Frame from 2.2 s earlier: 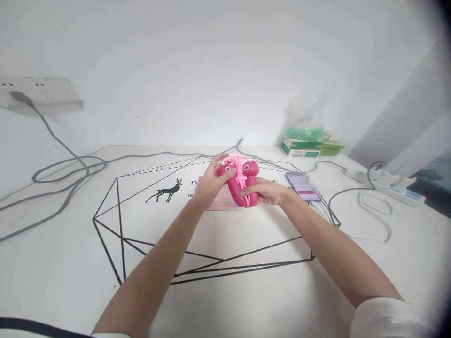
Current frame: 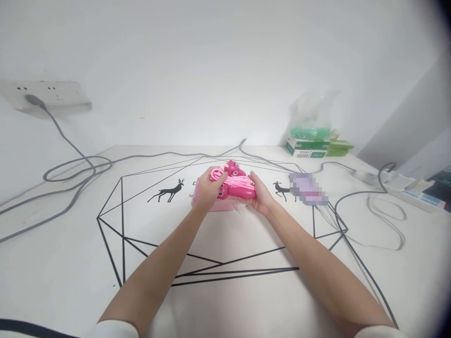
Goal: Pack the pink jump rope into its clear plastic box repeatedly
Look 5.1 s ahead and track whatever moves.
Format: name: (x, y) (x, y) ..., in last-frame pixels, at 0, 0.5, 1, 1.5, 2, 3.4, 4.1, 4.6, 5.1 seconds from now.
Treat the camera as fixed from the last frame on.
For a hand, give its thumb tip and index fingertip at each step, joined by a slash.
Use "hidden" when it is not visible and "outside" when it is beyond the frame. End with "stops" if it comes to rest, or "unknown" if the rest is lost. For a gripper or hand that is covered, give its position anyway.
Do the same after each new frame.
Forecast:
left hand: (228, 173)/(224, 174) (227, 172)/(224, 172) (228, 174)/(222, 168) (230, 167)/(221, 160) (228, 166)/(221, 159) (229, 172)/(222, 165) (239, 176)/(229, 165) (231, 173)/(220, 167) unknown
right hand: (249, 172)/(237, 178) (250, 170)/(239, 171) (245, 172)/(239, 175) (248, 170)/(245, 168) (248, 172)/(246, 168) (247, 172)/(252, 165) (251, 173)/(258, 169) (252, 173)/(255, 165) (248, 172)/(252, 165)

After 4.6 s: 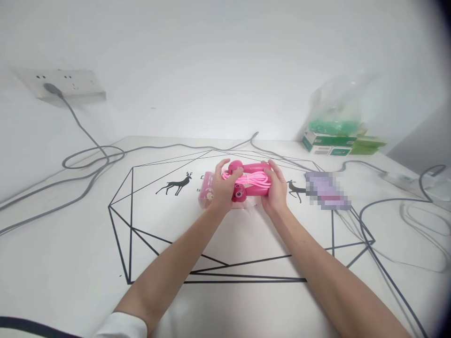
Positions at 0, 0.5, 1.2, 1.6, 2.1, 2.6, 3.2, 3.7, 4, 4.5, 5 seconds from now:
pink jump rope: (247, 180) (243, 180) (249, 180) (258, 178) (271, 179) (272, 184) (272, 185) (280, 180) (279, 179) (266, 190) (260, 190)
right hand: (265, 170)/(269, 162) (261, 169)/(265, 160) (260, 166)/(268, 161) (270, 165)/(278, 161) (281, 167)/(290, 161) (279, 172)/(289, 168) (281, 175)/(291, 171) (294, 170)/(302, 167) (292, 169)/(301, 166) (272, 178)/(282, 176) unknown

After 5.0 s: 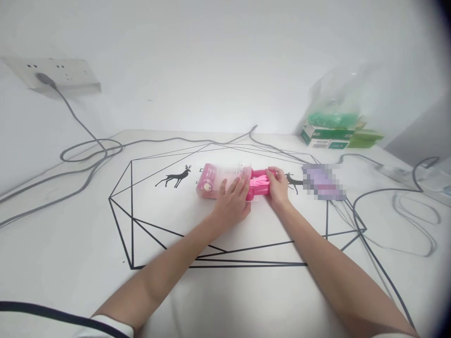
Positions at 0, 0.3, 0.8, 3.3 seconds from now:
pink jump rope: (258, 182) (254, 182) (251, 182) (231, 183)
left hand: (248, 202)/(252, 181) (248, 201)/(251, 181) (250, 202)/(252, 183) (225, 194)/(226, 174)

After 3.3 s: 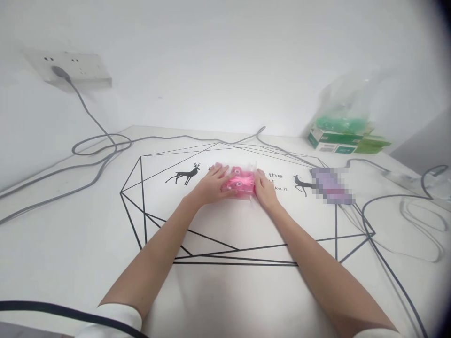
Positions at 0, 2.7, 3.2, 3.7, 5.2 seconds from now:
left hand: (236, 193)/(236, 173) (236, 194)/(237, 177) (236, 194)/(237, 176) (236, 194)/(237, 176) (254, 188)/(255, 174)

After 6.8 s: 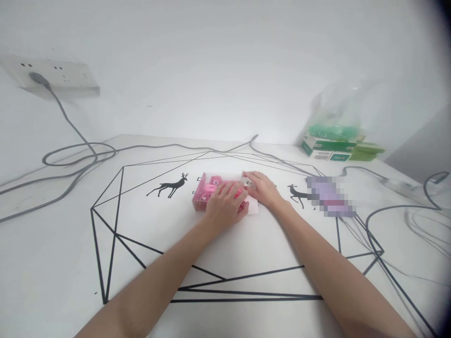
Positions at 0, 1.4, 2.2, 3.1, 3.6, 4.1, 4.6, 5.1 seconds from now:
clear plastic box with pink end: (221, 192) (222, 194) (222, 194) (221, 194) (222, 196) (221, 198) (222, 198) (227, 201)
left hand: (244, 201)/(246, 194) (246, 202)/(252, 195) (249, 201)/(247, 191) (247, 204)/(247, 200) (235, 199)/(236, 189) (227, 197)/(227, 183) (218, 187)/(220, 182) (211, 205)/(216, 187)
right hand: (247, 187)/(241, 173) (259, 189)/(250, 183) (248, 196)/(241, 186) (255, 182)/(252, 174) unknown

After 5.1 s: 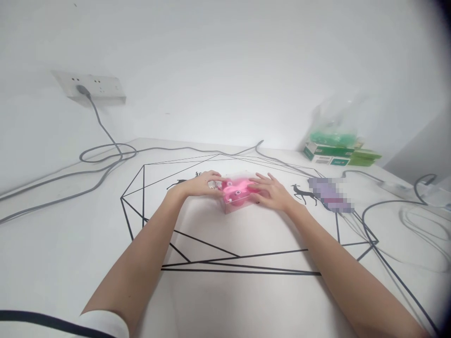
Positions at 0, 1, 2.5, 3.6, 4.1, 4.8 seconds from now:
pink jump rope: (238, 192) (241, 184) stops
clear plastic box with pink end: (237, 193) (240, 186) stops
left hand: (225, 195)/(228, 182) (237, 199)/(234, 178) (223, 191)/(223, 184) (225, 192)/(225, 187) (226, 184)/(228, 180) (233, 198)/(237, 183)
right hand: (250, 197)/(245, 189) (246, 198)/(241, 187) (268, 193)/(266, 188) (268, 194)/(264, 191) (270, 185)/(264, 179) (256, 193)/(250, 190)

